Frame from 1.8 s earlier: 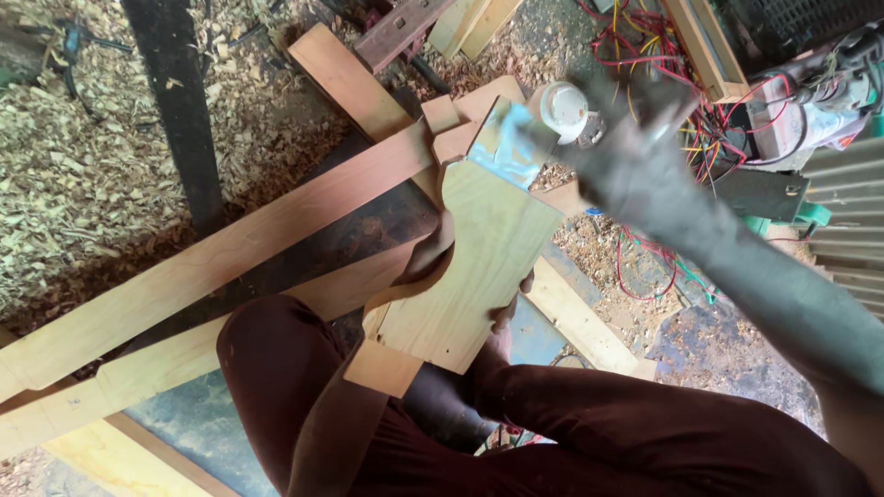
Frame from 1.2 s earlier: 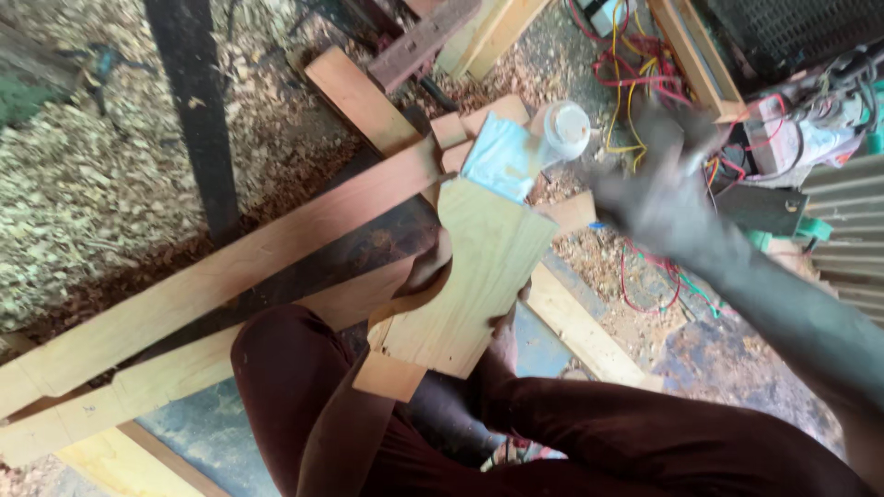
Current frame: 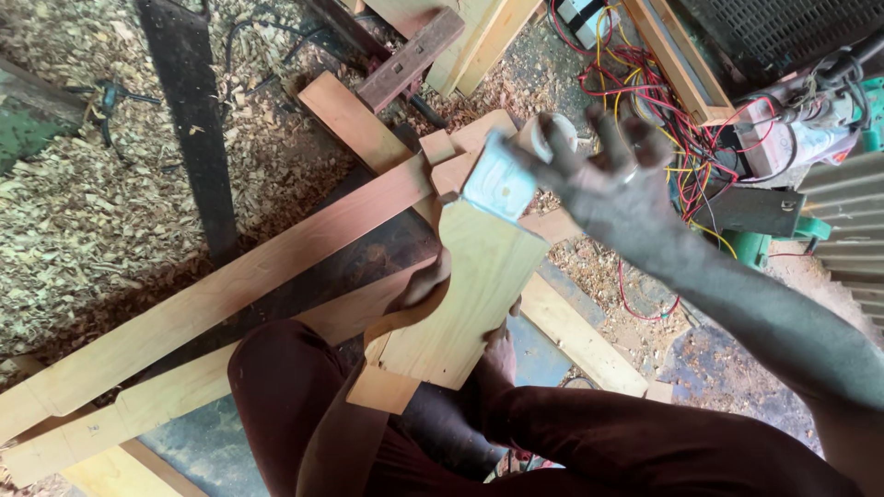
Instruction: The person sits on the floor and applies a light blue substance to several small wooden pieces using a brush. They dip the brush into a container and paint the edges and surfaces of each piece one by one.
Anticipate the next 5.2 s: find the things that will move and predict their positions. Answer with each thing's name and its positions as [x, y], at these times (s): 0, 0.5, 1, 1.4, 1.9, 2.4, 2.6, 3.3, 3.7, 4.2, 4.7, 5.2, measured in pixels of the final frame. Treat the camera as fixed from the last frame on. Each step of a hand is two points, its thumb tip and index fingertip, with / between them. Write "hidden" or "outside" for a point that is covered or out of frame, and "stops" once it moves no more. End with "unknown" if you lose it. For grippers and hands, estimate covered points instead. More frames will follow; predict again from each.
large curved wooden piece with tenons: [461, 293] [464, 299] [444, 294] [418, 246] [426, 235] [406, 235] [398, 226] [335, 225] [335, 222] [339, 235] stops
white plastic glue jar: [548, 138] [548, 138] [548, 138] [548, 138] [544, 140] [534, 150] stops
left hand: [424, 287]/[481, 287] [423, 300]/[471, 293] [416, 285]/[454, 269] [435, 220]/[438, 218] [426, 211]/[450, 192] [406, 207]/[429, 184] [414, 213]/[423, 181] [342, 212]/[355, 180] [346, 216]/[357, 189] [350, 205]/[354, 197] [336, 206]/[349, 193] [332, 214]/[357, 200]
right hand: [572, 141]/[510, 137] [548, 233]/[489, 217] [615, 215]/[574, 202] [583, 179]/[565, 146] [561, 191]/[554, 148] [574, 185]/[573, 149] [585, 175]/[576, 145] [519, 280]/[462, 252] [521, 274]/[468, 249] [509, 316]/[463, 266] [446, 313]/[436, 246] [454, 324]/[440, 272]

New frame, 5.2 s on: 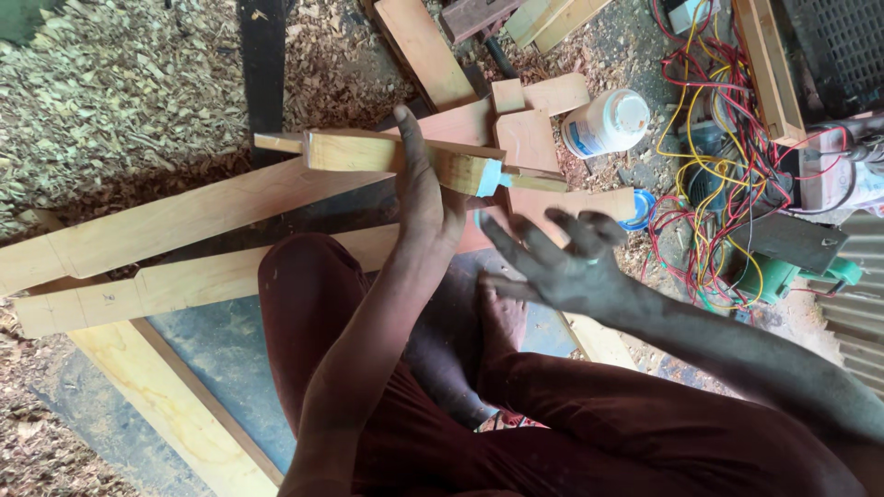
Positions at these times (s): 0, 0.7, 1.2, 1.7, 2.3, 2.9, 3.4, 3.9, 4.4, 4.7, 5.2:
large curved wooden piece with tenons: [398, 155] [397, 155] [421, 112] [416, 127] [400, 128] [409, 122] [401, 126] [399, 122] [397, 126] [391, 125] [384, 121]
left hand: [399, 122]/[419, 120] [405, 120]/[419, 114] [449, 123]/[444, 100] [442, 125]/[431, 108] [403, 103]/[423, 100] [423, 96]/[429, 83] [415, 97]/[424, 87] [414, 95]/[417, 86] [419, 101]/[410, 89] [420, 101]/[406, 89] [412, 99]/[401, 87]
right hand: [491, 271]/[496, 212] [507, 266]/[497, 229] [649, 168]/[656, 131] [614, 177]/[617, 126] [639, 170]/[640, 148] [554, 225]/[532, 159] [530, 242]/[498, 180] [540, 211]/[505, 155] [534, 224]/[530, 165] [519, 235]/[495, 169] [519, 238]/[494, 172]

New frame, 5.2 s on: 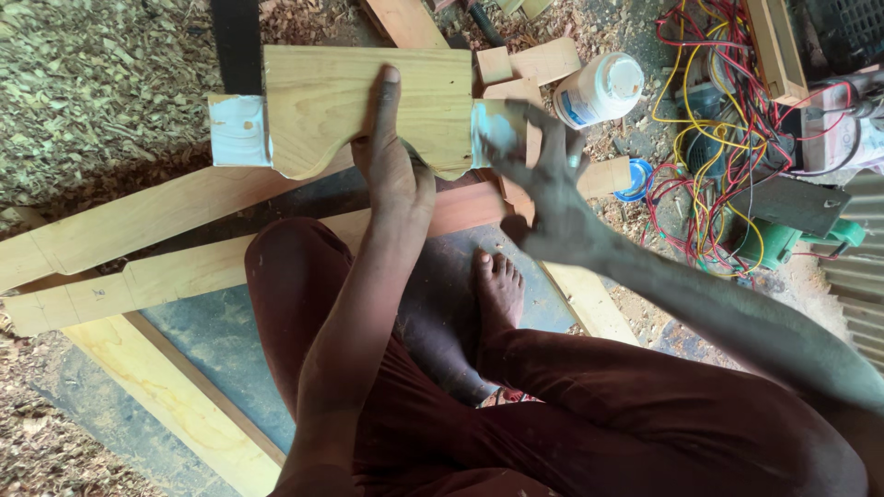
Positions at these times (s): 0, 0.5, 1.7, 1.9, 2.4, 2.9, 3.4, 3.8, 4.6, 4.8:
large curved wooden piece with tenons: [366, 109] [359, 103] [365, 104] [362, 103] [370, 106] [354, 111] [349, 114] [366, 114] [386, 114] [399, 113]
left hand: [392, 84]/[382, 73] [381, 78]/[371, 67] [397, 84]/[382, 70] [392, 82]/[380, 67] [400, 86]/[388, 74] [382, 83]/[372, 70] [375, 87]/[364, 73] [395, 91]/[378, 79] [418, 105]/[417, 86] [371, 102]/[397, 79]
right hand: [511, 220]/[480, 154] [516, 206]/[475, 163] [542, 171]/[493, 122] [525, 186]/[484, 130] [581, 162]/[540, 120] [525, 184]/[508, 151] [545, 166]/[520, 135] [558, 140]/[490, 130] [637, 119]/[633, 85] [633, 138]/[637, 95]

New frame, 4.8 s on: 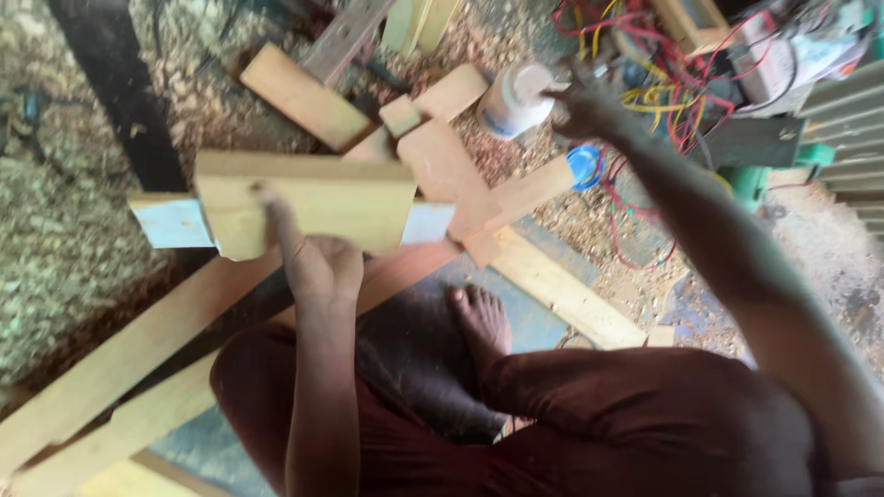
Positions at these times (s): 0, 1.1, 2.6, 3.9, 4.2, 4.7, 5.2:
large curved wooden piece with tenons: [304, 204] [279, 246] [183, 276] [300, 192] [360, 194] [372, 197] [390, 203]
left hand: [269, 209]/[294, 172] [263, 216]/[282, 223] [157, 274]/[199, 224] [251, 199]/[282, 173] [308, 182]/[358, 159] [323, 180]/[382, 165] [343, 176]/[400, 167]
right hand: [554, 131]/[542, 92] [518, 217]/[469, 177] [472, 313]/[418, 250] [544, 105]/[539, 69] [517, 190]/[471, 166] [462, 199]/[415, 221] [446, 183]/[397, 222]

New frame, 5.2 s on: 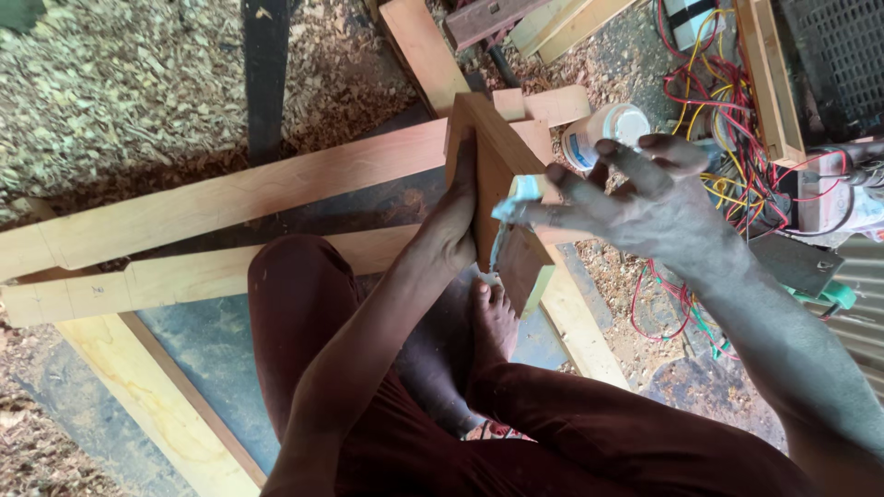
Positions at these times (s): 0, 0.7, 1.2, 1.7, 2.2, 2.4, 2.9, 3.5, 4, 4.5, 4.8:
large curved wooden piece with tenons: [493, 177] [484, 164] [472, 170] [442, 172] [444, 177] [454, 175] [439, 164] [421, 161] [379, 136] [405, 158] [407, 154]
white plastic glue jar: [605, 135] [605, 135] [605, 135] [605, 135] [605, 135] [605, 135] [605, 135] [605, 135] [605, 135] [629, 141] [613, 134]
left hand: [466, 132]/[517, 148] [456, 126]/[510, 139] [451, 144]/[504, 169] [454, 171]/[480, 175] [448, 173]/[476, 178] [453, 169]/[483, 177] [437, 160]/[466, 162] [406, 137]/[443, 141] [375, 128]/[402, 113] [395, 149]/[431, 154] [411, 142]/[442, 149]
right hand: [575, 180]/[518, 193] [587, 187]/[539, 174] [557, 250]/[502, 245] [545, 261]/[501, 265] [558, 272]/[515, 264] [545, 275]/[539, 227] [560, 282]/[534, 263] [580, 249]/[565, 221] [636, 189]/[648, 140] [627, 186]/[638, 144] [645, 175]/[653, 137]

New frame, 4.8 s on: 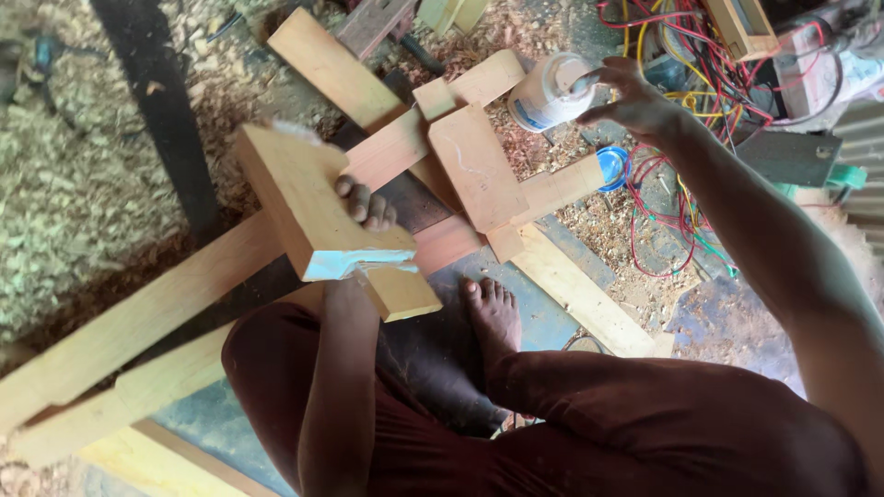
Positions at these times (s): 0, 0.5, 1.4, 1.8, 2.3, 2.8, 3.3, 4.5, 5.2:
large curved wooden piece with tenons: [318, 207] [291, 231] [228, 264] [228, 260] [210, 262] [228, 258] [241, 248] [387, 198] [426, 262]
small rounded wooden piece with tenons: [477, 167] [477, 167] [477, 167] [477, 167] [477, 167] [477, 167] [477, 167] [462, 150] [409, 188]
white plastic glue jar: [551, 92] [551, 92] [551, 92] [551, 92] [551, 92] [551, 92] [551, 92] [551, 92] [567, 75]
left hand: [318, 193]/[351, 189] [305, 208]/[324, 211] [253, 233]/[281, 226] [248, 227]/[280, 221] [233, 229]/[258, 224] [250, 225]/[271, 218] [261, 221]/[282, 211] [401, 192]/[374, 206] [388, 186]/[391, 169]
right hand: [580, 128]/[575, 86] [471, 325]/[401, 323] [470, 352]/[415, 287] [464, 449]/[390, 338] [468, 375]/[417, 280] [480, 379]/[419, 277] [460, 338]/[415, 255] [458, 198]/[496, 128] [542, 137]/[566, 86]

